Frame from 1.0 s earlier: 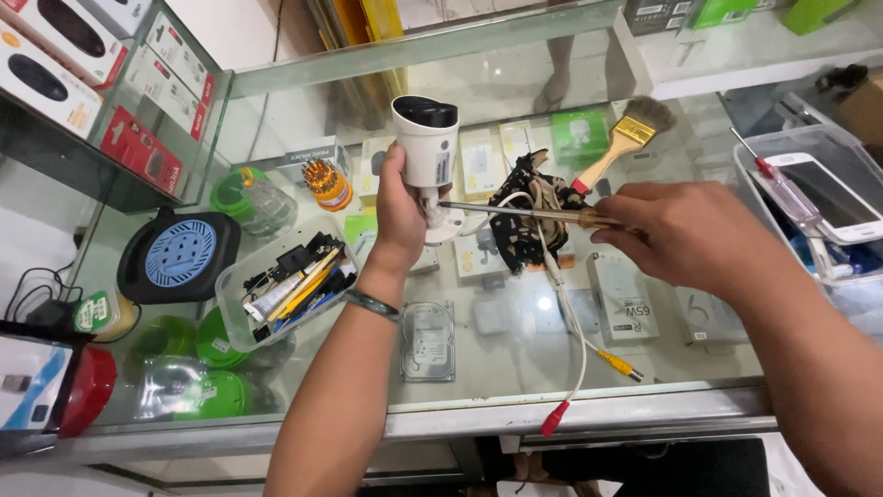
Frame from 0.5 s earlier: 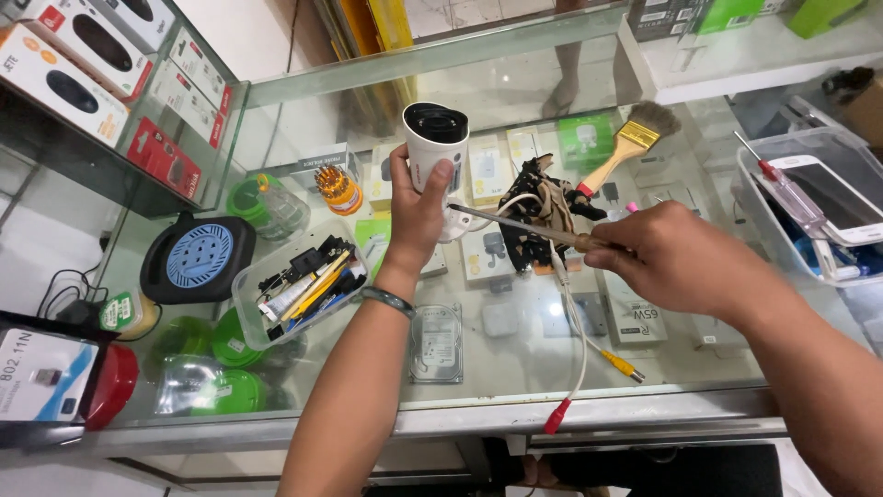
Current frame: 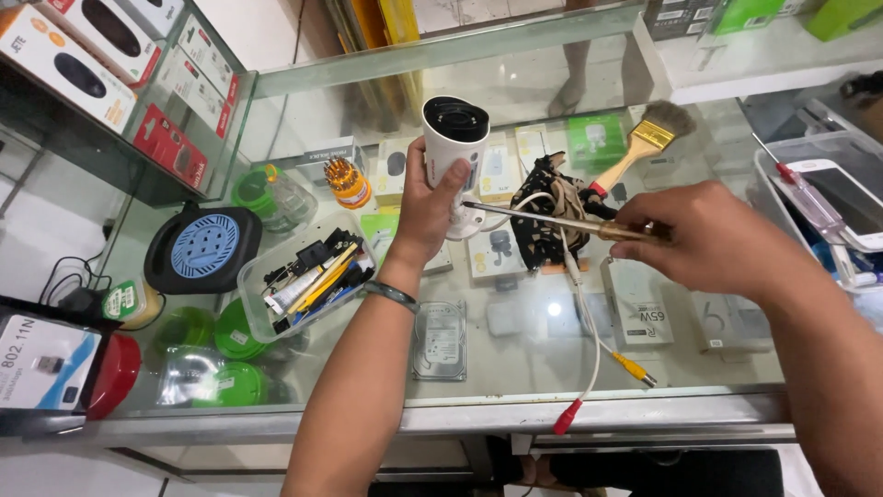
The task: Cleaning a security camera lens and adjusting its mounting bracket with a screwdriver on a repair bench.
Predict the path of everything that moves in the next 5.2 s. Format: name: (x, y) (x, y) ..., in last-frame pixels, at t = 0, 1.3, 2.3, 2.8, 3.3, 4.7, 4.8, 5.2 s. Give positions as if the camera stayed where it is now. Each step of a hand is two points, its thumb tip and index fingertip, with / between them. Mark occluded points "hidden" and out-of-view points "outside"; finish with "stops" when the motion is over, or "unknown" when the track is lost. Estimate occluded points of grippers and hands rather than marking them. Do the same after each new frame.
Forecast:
white security camera with bracket and cables: (457, 156) (516, 173) (532, 174) (540, 175) (541, 175) (483, 152) (473, 152) (408, 134)
long screwdriver with amber handle: (573, 224) (590, 204) (590, 204) (590, 204) (590, 204) (590, 204) (590, 204) (592, 188)
left hand: (464, 163)/(445, 139) (534, 185)/(528, 146) (546, 189)/(540, 144) (501, 159)/(515, 140) (451, 143)/(496, 139) (446, 157)/(488, 130) (439, 159)/(478, 142) (380, 134)/(417, 128)
right hand: (621, 254)/(623, 239) (559, 243)/(594, 164) (568, 241)/(613, 185) (582, 232)/(626, 189) (583, 233)/(626, 192) (518, 235)/(568, 176) (553, 251)/(581, 148) (623, 228)/(657, 222)

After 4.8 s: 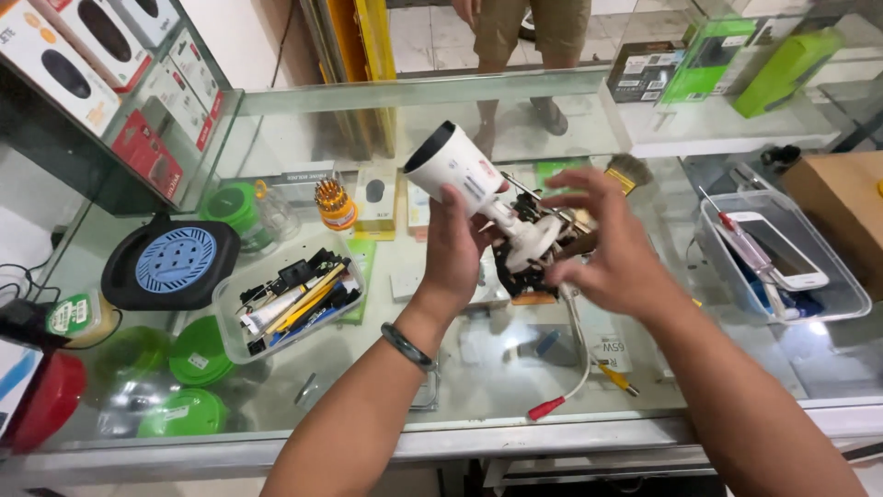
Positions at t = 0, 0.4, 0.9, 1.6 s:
white security camera with bracket and cables: (469, 182) (408, 162) (396, 163) (403, 166)
long screwdriver with amber handle: (574, 222) (572, 222) (544, 200) (541, 229)
left hand: (440, 186)/(471, 174) (385, 158)/(415, 157) (384, 158)/(388, 144) (401, 164)/(396, 147)
right hand: (545, 276)/(567, 186) (595, 262)/(623, 257) (601, 230)/(608, 212) (596, 246)/(584, 220)

